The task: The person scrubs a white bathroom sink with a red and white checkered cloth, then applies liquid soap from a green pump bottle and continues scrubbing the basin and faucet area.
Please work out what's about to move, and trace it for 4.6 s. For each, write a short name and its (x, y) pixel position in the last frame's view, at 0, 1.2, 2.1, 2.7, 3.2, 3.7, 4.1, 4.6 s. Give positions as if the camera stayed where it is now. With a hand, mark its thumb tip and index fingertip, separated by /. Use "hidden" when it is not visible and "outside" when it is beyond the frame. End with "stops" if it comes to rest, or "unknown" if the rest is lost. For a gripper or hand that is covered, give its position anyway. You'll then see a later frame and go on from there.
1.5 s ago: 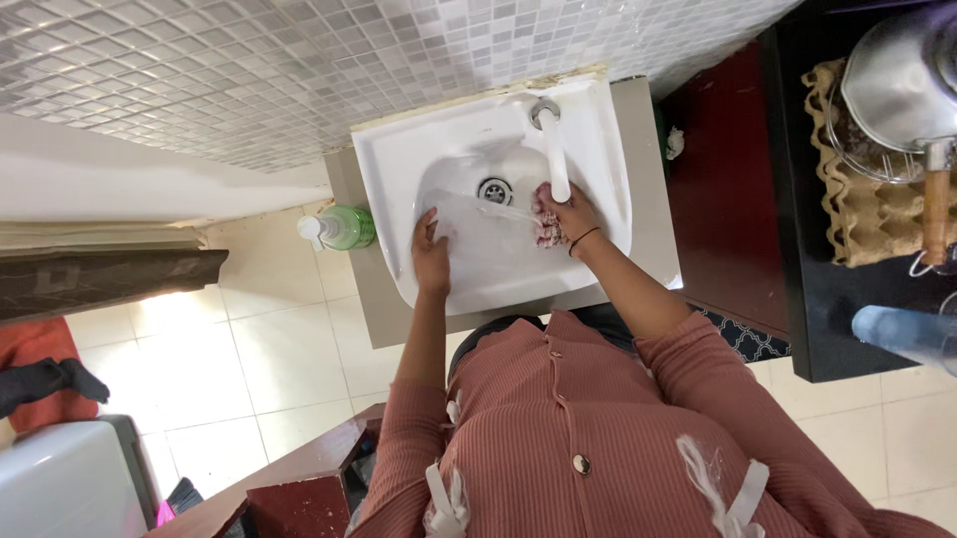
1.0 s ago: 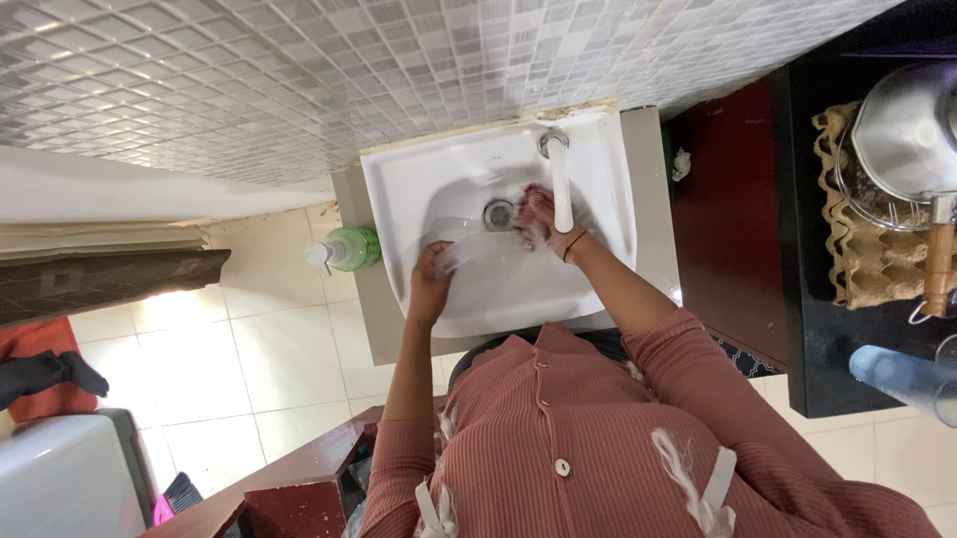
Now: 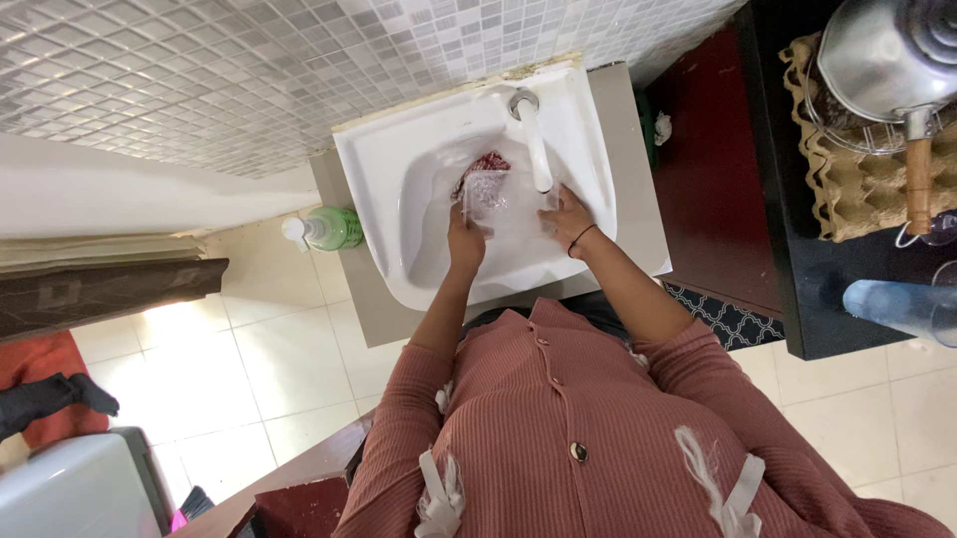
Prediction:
clear plastic container: (508, 206) (536, 235) (508, 245) (498, 196) (519, 226) (528, 222) (550, 231) (520, 223)
left hand: (476, 228)/(469, 206) (526, 218)/(526, 214) (526, 229)/(538, 226) (518, 222)/(527, 227) (487, 188)/(491, 195) (508, 190)/(490, 171) (540, 257)/(546, 219) (495, 226)/(468, 215)
right hand: (539, 214)/(546, 187) (564, 245)/(570, 218) (540, 230)/(549, 202) (531, 204)/(546, 193) (534, 226)/(547, 234) (560, 212)/(562, 200) (555, 196)/(542, 196) (537, 197)/(522, 197)

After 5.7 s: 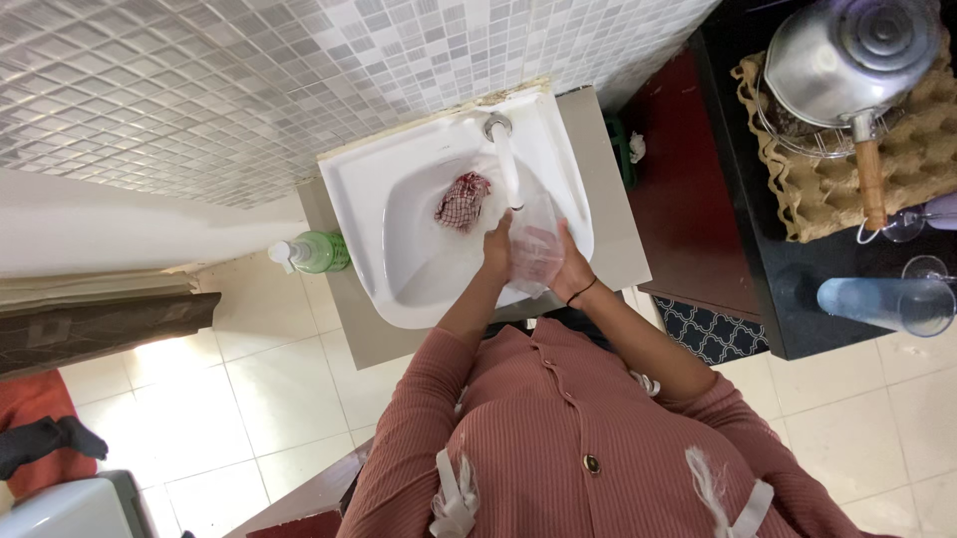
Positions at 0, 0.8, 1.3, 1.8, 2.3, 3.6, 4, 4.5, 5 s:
clear plastic container: (534, 247) (488, 222) (484, 221) (498, 232) (516, 240) (445, 216) (446, 217) (450, 230) (438, 231)
left hand: (508, 208)/(521, 227) (455, 230)/(466, 224) (464, 248)/(468, 237) (471, 241)/(481, 234) (504, 225)/(509, 223) (418, 224)/(434, 217) (446, 237)/(455, 230) (441, 255)/(447, 254) (432, 261)/(438, 259)
right hand: (565, 220)/(525, 228) (529, 221)/(517, 219) (514, 201)/(508, 215) (530, 217)/(527, 225) (534, 234)/(538, 240) (540, 244)/(536, 240) (533, 222)/(532, 223) (542, 215)/(528, 218) (543, 214)/(534, 217)

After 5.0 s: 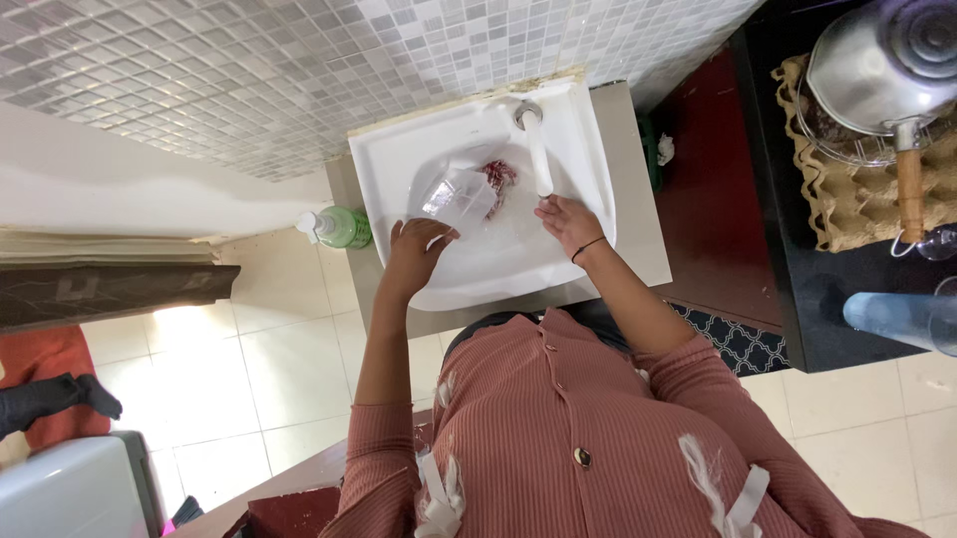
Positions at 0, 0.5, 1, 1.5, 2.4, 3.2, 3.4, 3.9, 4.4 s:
clear plastic container: (456, 200) (481, 205) (639, 192) (636, 140) (617, 136) (627, 137) stops
green soap pump bottle: (339, 227) (339, 227) (339, 227) (339, 227) (322, 220) (663, 70) (648, 94) (620, 89) (612, 98)
left hand: (447, 238)/(453, 237) (471, 241)/(481, 228) (490, 237)/(490, 222) (328, 237)/(269, 244) (299, 211)/(289, 200) (669, 63)/(675, 41) (659, 72)/(661, 55) (615, 89)/(612, 55) (455, 243)/(445, 226)
right hand: (562, 200)/(552, 203) (542, 204)/(525, 213) (629, 202)/(653, 188) (637, 176)/(656, 170) (618, 184)/(632, 176) (637, 208)/(649, 191) (644, 210)/(649, 196) (642, 212)/(642, 199) (640, 210)/(635, 203)

